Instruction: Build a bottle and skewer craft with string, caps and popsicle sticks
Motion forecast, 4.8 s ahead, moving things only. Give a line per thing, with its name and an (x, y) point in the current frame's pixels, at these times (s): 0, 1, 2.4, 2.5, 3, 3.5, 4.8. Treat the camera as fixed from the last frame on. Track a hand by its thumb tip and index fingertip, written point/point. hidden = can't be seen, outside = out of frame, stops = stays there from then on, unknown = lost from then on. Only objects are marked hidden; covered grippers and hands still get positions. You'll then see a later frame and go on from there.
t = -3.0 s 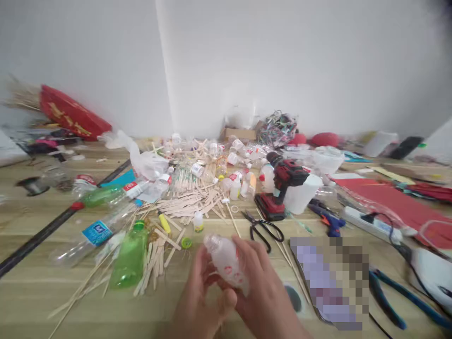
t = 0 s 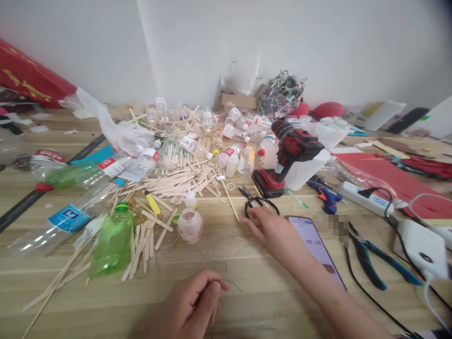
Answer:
wooden skewer with white cap and crosspiece: (230, 200) (237, 237) (236, 263) (235, 261) (234, 263) (232, 267) (237, 272)
thin string: (227, 282) (264, 249) stops
left hand: (225, 275)/(231, 294) (240, 251)/(243, 266) (246, 251)/(239, 276) (247, 252)/(240, 275) (243, 268)/(244, 280) (233, 280)/(245, 289) (238, 252)/(238, 268)
right hand: (249, 219)/(249, 214) (242, 277)/(251, 298) (243, 258)/(232, 258) (242, 255)/(238, 268) (250, 257)/(246, 272) (228, 276)/(220, 289) (229, 301)/(245, 327)

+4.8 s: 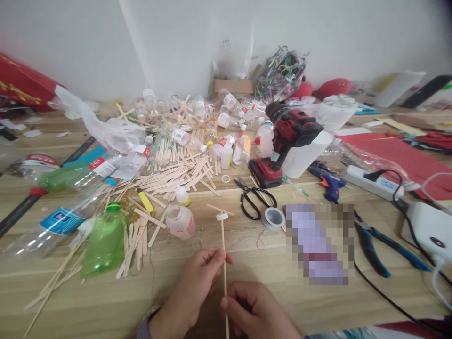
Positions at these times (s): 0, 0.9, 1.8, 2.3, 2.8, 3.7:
wooden skewer with white cap and crosspiece: (225, 269) (227, 273) (224, 275) (229, 273) (229, 275) (223, 286)
left hand: (228, 248)/(230, 263) (232, 264)/(228, 288) (230, 253)/(230, 274) (228, 254)/(228, 266) (227, 262)/(230, 268) (225, 267)/(224, 279)
right hand: (218, 298)/(235, 323) (228, 262)/(227, 277) (233, 266)/(231, 271) (221, 270)/(226, 286) (220, 275)/(227, 290) (232, 274)/(217, 275)

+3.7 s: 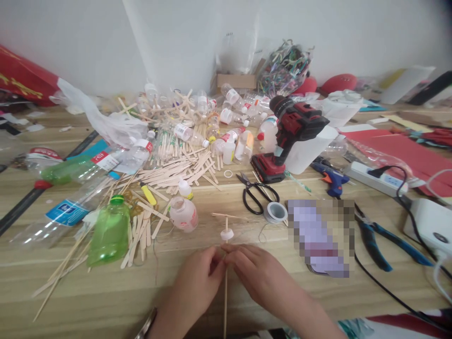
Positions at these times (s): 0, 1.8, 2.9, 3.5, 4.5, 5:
wooden skewer with white cap and crosspiece: (226, 276) (222, 274) (220, 272) (224, 279) (241, 271) (243, 272)
thin string: (261, 234) (262, 234) (262, 235) (261, 233) (246, 251) (249, 284)
left hand: (228, 258)/(227, 269) (221, 262)/(220, 273) (230, 255)/(226, 266) (231, 254)/(226, 265) (244, 236)/(236, 242) (247, 231)/(240, 238)
right hand: (235, 264)/(220, 266) (224, 266)/(225, 277) (235, 263)/(231, 270) (234, 251)/(229, 258) (230, 320)/outside outside

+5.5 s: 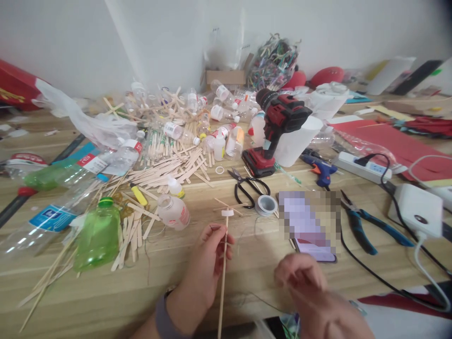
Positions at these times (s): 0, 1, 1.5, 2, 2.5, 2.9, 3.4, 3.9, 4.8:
thin string: (251, 295) (243, 235) (244, 234) (245, 236) (238, 244) (238, 244) (236, 236) (229, 253) (251, 228)
left hand: (231, 228)/(225, 232) (224, 237)/(221, 252) (225, 239)/(223, 258) (221, 236)/(219, 249) (218, 238)/(211, 248) (216, 239)/(210, 250) (218, 249)/(224, 255) (219, 247)/(222, 257) (223, 246)/(223, 259)

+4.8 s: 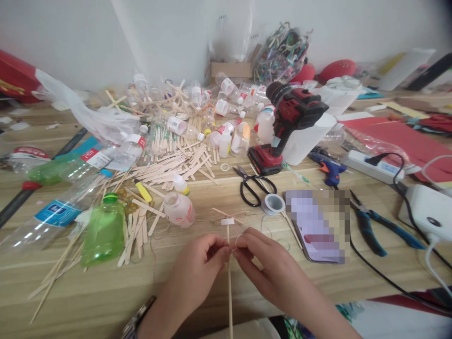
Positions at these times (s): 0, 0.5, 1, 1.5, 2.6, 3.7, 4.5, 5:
thin string: (261, 229) (252, 233) (250, 235) (258, 233) (261, 231) (246, 240) (249, 240) (260, 243)
left hand: (233, 246)/(232, 259) (230, 245)/(228, 257) (231, 240)/(224, 255) (230, 239)/(224, 256) (228, 249)/(233, 257) (231, 252)/(233, 258) (225, 255)/(228, 263) (212, 254)/(217, 260)
right hand: (238, 249)/(234, 260) (237, 251)/(233, 260) (236, 252)/(229, 256) (234, 253)/(228, 259) (240, 248)/(238, 260) (236, 251)/(234, 262) (239, 251)/(235, 261) (254, 253)/(248, 258)

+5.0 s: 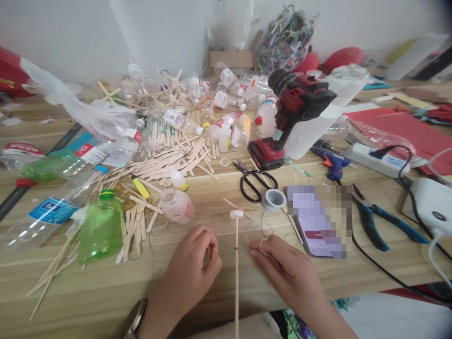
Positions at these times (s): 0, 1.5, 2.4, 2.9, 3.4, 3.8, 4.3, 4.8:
wooden skewer with white cap and crosspiece: (237, 270) (233, 272) (230, 274) (232, 278) (233, 273) (235, 274) (236, 273) (234, 268)
thin string: (260, 239) (251, 240) (249, 241) (249, 242) (260, 226) (263, 229) (261, 225) (261, 223)
left hand: (211, 251)/(216, 257) (230, 249)/(229, 243) (229, 245)/(231, 245) (231, 250)/(237, 253) (231, 245)/(232, 247) (227, 252)/(228, 252) (222, 246)/(238, 247) (224, 244)/(239, 244)
right hand: (254, 250)/(247, 255) (243, 258)/(233, 268) (249, 256)/(238, 261) (241, 243)/(236, 255) (239, 247)/(239, 258) (237, 252)/(244, 268) (241, 242)/(241, 253) (238, 240)/(230, 242)

